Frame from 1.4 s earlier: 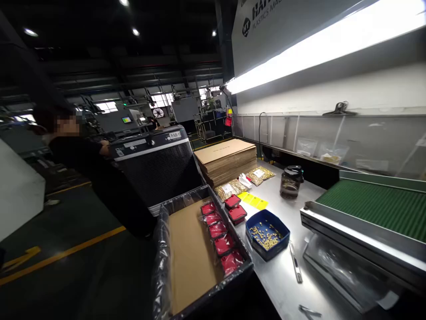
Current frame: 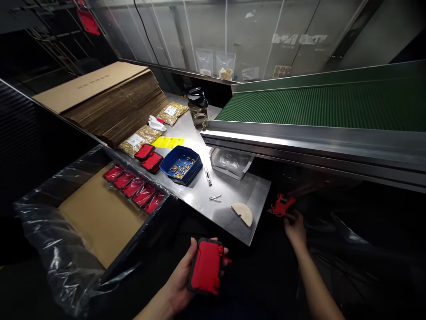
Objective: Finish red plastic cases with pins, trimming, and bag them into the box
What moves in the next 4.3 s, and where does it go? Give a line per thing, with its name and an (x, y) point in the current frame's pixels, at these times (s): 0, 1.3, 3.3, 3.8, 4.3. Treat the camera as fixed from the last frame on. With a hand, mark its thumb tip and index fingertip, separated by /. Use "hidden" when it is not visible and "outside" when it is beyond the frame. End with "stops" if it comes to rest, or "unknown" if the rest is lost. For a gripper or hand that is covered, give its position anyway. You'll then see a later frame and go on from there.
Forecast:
red and black plastic case: (206, 268) hidden hidden (229, 217) (229, 217)

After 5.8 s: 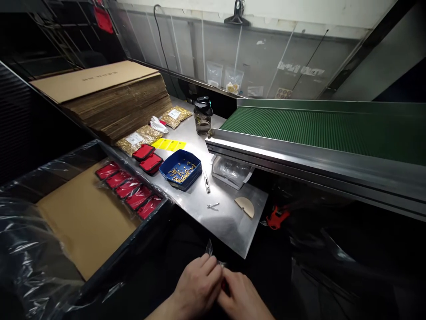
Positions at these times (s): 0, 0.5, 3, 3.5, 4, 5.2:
red and black plastic case: (221, 271) (214, 287) (90, 169) (102, 164) stops
red and black plastic case: (151, 164) (151, 164) (151, 164) (149, 165) (146, 178) outside
small clear plastic bag: (210, 250) (216, 283) (89, 169) (101, 164) stops
small metal clippers: (213, 206) (213, 206) (213, 206) (213, 206) (213, 206) (203, 293)
left hand: (221, 278)/(220, 283) (211, 295)/(220, 261) (86, 170)/(79, 168) (143, 159)/(139, 155) (142, 168)/(147, 159) outside/(204, 299)
right hand: (218, 287)/(215, 292) (222, 296)/(219, 311) unknown

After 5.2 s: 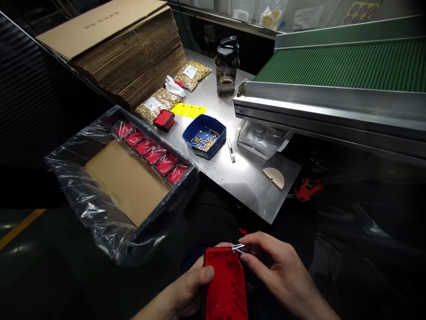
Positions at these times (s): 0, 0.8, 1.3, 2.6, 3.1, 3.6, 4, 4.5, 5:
red and black plastic case: (225, 284) (225, 288) (225, 291) (231, 288) (235, 292) (243, 297) (247, 298) (251, 299) (243, 296)
small metal clippers: (238, 248) (225, 252) (215, 259) (241, 172) (242, 168) stops
left hand: (213, 272)/(238, 252) (212, 278)/(233, 249) (212, 278)/(234, 254) (222, 311)/(244, 252) (231, 299)/(257, 276) (250, 307)/(259, 298) (253, 304)/(254, 292) (256, 319)/(254, 304) (256, 297)/(258, 287)
right hand: (244, 257)/(240, 250) (235, 264)/(224, 255) (229, 272)/(217, 258) (239, 185)/(240, 177) (223, 247)/(221, 247) (237, 251)/(235, 257) (239, 247)/(242, 253) (249, 262)/(254, 262) (252, 245)/(233, 241)

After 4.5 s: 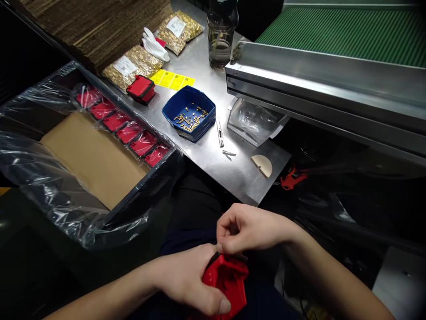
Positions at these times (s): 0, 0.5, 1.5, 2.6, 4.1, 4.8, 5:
red and black plastic case: (225, 284) (219, 282) (208, 282) (203, 232) (230, 212) (241, 225) (221, 234)
left hand: outside/(224, 302) (225, 300)/(230, 284) (206, 277)/(230, 262) (212, 221)/(205, 206) (224, 192)/(235, 194) (228, 212)/(237, 192) (215, 207)/(236, 205)
right hand: (224, 259)/(229, 258) (229, 240)/(209, 237) (225, 238)/(218, 241) (216, 265)/(212, 250) (231, 224)/(226, 225) (253, 207)/(241, 206) (241, 213)/(223, 223)

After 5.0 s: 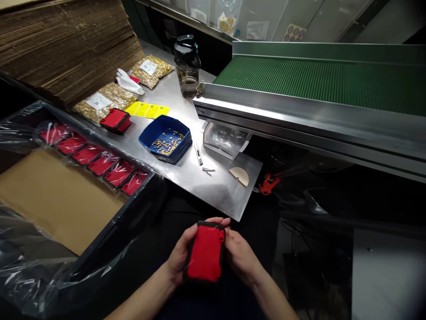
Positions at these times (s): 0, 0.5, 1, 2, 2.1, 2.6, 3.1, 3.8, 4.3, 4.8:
red and black plastic case: (206, 253) (188, 288) (189, 289) (189, 296) (188, 298) (190, 300) (189, 300) (185, 295) (184, 295) (181, 294)
beige half-round pad: (240, 175) (236, 177) (201, 274) (201, 301) (203, 307) (201, 304) (197, 297) (194, 289) (195, 297) (193, 306)
left hand: (197, 226)/(218, 220) (182, 247)/(198, 252) (192, 244)/(201, 258) (194, 253)/(202, 265) (194, 253)/(202, 265) (195, 256)/(203, 266) (196, 256)/(204, 267) (191, 251)/(199, 264) (190, 251)/(198, 264) (185, 252)/(195, 263)
right hand: (223, 228)/(208, 241) (237, 178)/(239, 173) (204, 294)/(207, 297) (210, 313)/(211, 318) (211, 313)/(212, 319) (212, 316)/outside (208, 311)/(211, 319) (208, 311)/(204, 309) (206, 312)/(203, 316) (201, 313)/(202, 318)

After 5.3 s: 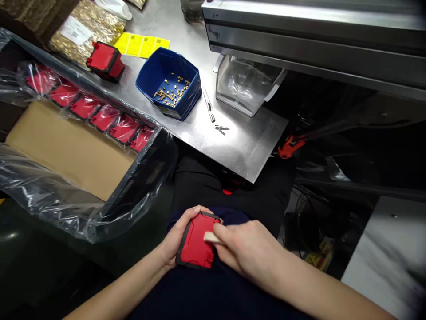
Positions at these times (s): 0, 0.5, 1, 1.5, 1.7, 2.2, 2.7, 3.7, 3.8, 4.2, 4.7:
red and black plastic case: (198, 240) (200, 244) (202, 248) (200, 249) (198, 250) (198, 247) (198, 245) (198, 241) (195, 238) (193, 235) (197, 234)
beige half-round pad: (212, 237) (261, 213) (230, 252) (229, 250) (228, 249) (222, 252) (220, 248) (213, 245) (217, 222) (249, 189) (241, 156)
left hand: (202, 207)/(212, 216) (198, 209)/(210, 216) (201, 211)/(210, 219) (204, 214)/(210, 223) (205, 213)/(210, 224) (208, 211)/(212, 222) (206, 210)/(213, 222) (205, 206)/(211, 218) (200, 204)/(209, 213) (192, 203)/(203, 208) (193, 201)/(204, 206)
right hand: (211, 248)/(217, 250) (258, 202)/(256, 207) (220, 240)/(233, 257) (219, 243)/(237, 256) (219, 245)/(230, 256) (216, 251)/(220, 258) (217, 249)/(224, 259) (211, 244)/(220, 254) (214, 221)/(216, 225) (249, 186)/(251, 184) (241, 169)/(246, 162)

